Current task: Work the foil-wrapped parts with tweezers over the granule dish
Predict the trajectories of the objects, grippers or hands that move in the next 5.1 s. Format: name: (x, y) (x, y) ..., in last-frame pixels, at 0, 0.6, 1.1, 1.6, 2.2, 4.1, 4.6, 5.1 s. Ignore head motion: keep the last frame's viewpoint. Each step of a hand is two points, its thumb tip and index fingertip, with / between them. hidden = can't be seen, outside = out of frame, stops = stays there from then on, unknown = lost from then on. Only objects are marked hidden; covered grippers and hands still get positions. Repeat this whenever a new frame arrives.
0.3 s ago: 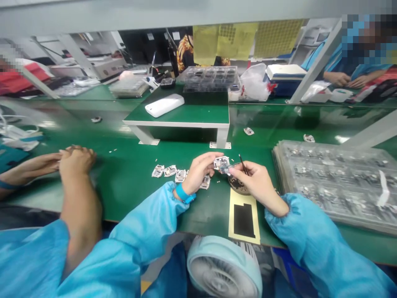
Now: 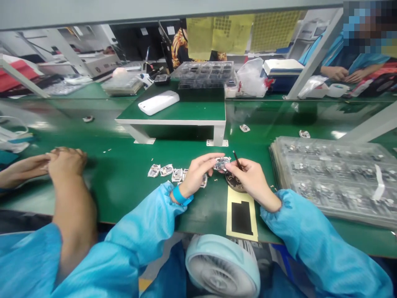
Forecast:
left hand: (216, 159)/(223, 155) (226, 166)/(226, 155) (227, 169)/(223, 155) (225, 166)/(220, 156) (233, 167)/(227, 154) (228, 168)/(221, 155) unknown
right hand: (226, 164)/(229, 169) (229, 162)/(233, 169) (228, 163)/(231, 165) (224, 165)/(224, 162) (224, 167)/(225, 158) (227, 166)/(228, 157) (228, 167)/(229, 158) (220, 164)/(226, 161)

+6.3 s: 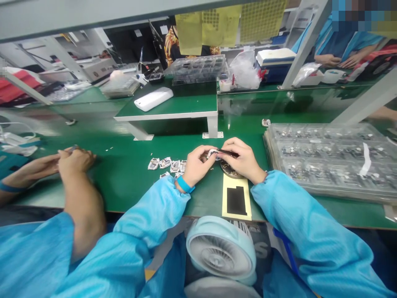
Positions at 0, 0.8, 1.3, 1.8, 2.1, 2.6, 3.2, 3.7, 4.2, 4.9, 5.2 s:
black tweezers: (227, 153) (229, 154) (226, 155) (232, 150) (226, 159) (226, 160) (228, 157) (239, 141) (243, 156) (257, 174) (256, 175)
small white and silver part: (213, 154) (216, 154) (214, 152) (213, 151) (214, 153) (215, 158) (211, 156) hidden hidden (170, 129) (170, 129)
small white and silver part: (206, 121) (206, 121) (206, 121) (206, 121) (206, 121) (206, 121) (206, 121) (206, 121) (192, 132) (237, 174) (238, 188)
right hand: (219, 155)/(219, 153) (220, 154)/(220, 152) (219, 155)/(218, 153) (230, 152)/(229, 152) (221, 157)/(218, 151) (222, 158)/(222, 157) (223, 157)/(223, 152) (235, 144)/(229, 144) (235, 157)/(235, 161) (246, 178)/(250, 176) (246, 179)/(250, 176)

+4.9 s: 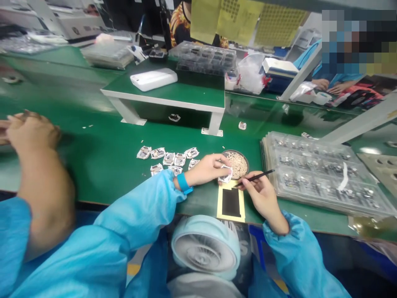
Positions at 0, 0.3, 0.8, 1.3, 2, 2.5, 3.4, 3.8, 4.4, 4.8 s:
black tweezers: (254, 177) (253, 178) (260, 179) (257, 191) (266, 193) (263, 186) (360, 163) (362, 148) (243, 152) (250, 156)
small white and silver part: (225, 174) (224, 185) (227, 183) (226, 182) (231, 177) (236, 171) (251, 172) (250, 173) (233, 164) (232, 152)
small circuit board: hidden hidden hidden hidden hidden hidden hidden (342, 149) (227, 155) (226, 155)
left hand: (233, 173)/(228, 169) (230, 185)/(228, 180) (230, 184)/(228, 179) (228, 183)/(227, 178) (232, 180)/(232, 174) (233, 169)/(233, 167) (232, 161)/(225, 160) (231, 159)/(228, 162) (228, 154)/(228, 162) (218, 151)/(223, 148)
right hand: (243, 180)/(246, 178) (243, 181)/(246, 179) (249, 181)/(254, 179) (240, 189)/(244, 187) (245, 189)/(251, 187) (246, 185)/(249, 185) (345, 168)/(351, 166) (338, 150)/(339, 147) (234, 153)/(230, 151) (235, 158)/(233, 156)

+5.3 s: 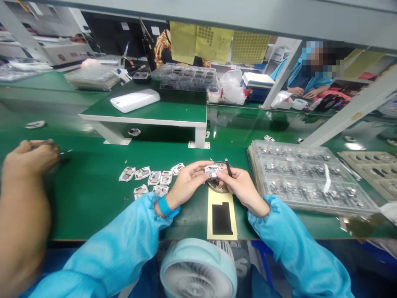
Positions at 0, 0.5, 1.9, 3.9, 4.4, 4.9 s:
small white and silver part: (213, 171) (213, 172) (218, 170) hidden hidden (225, 169)

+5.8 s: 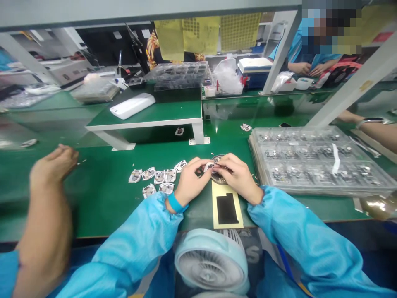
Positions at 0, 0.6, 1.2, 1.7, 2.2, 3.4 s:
black tweezers: (223, 168) (223, 167) (240, 157) (234, 158) (243, 177) (244, 190)
small white and silver part: (210, 166) (208, 164) (159, 136) (156, 136) (152, 137) (152, 137)
small white and silver part: (180, 131) (180, 131) (180, 131) (177, 133) (213, 182) (210, 189)
left hand: (211, 168)/(215, 163) (210, 166)/(211, 161) (158, 136)/(158, 133) (181, 134)/(174, 134) (222, 186)/(220, 175) (218, 187)/(216, 181)
right hand: (217, 168)/(213, 167) (215, 168)/(214, 162) (233, 157)/(224, 165) (223, 164)/(224, 163) (235, 181)/(236, 182) (232, 192)/(231, 190)

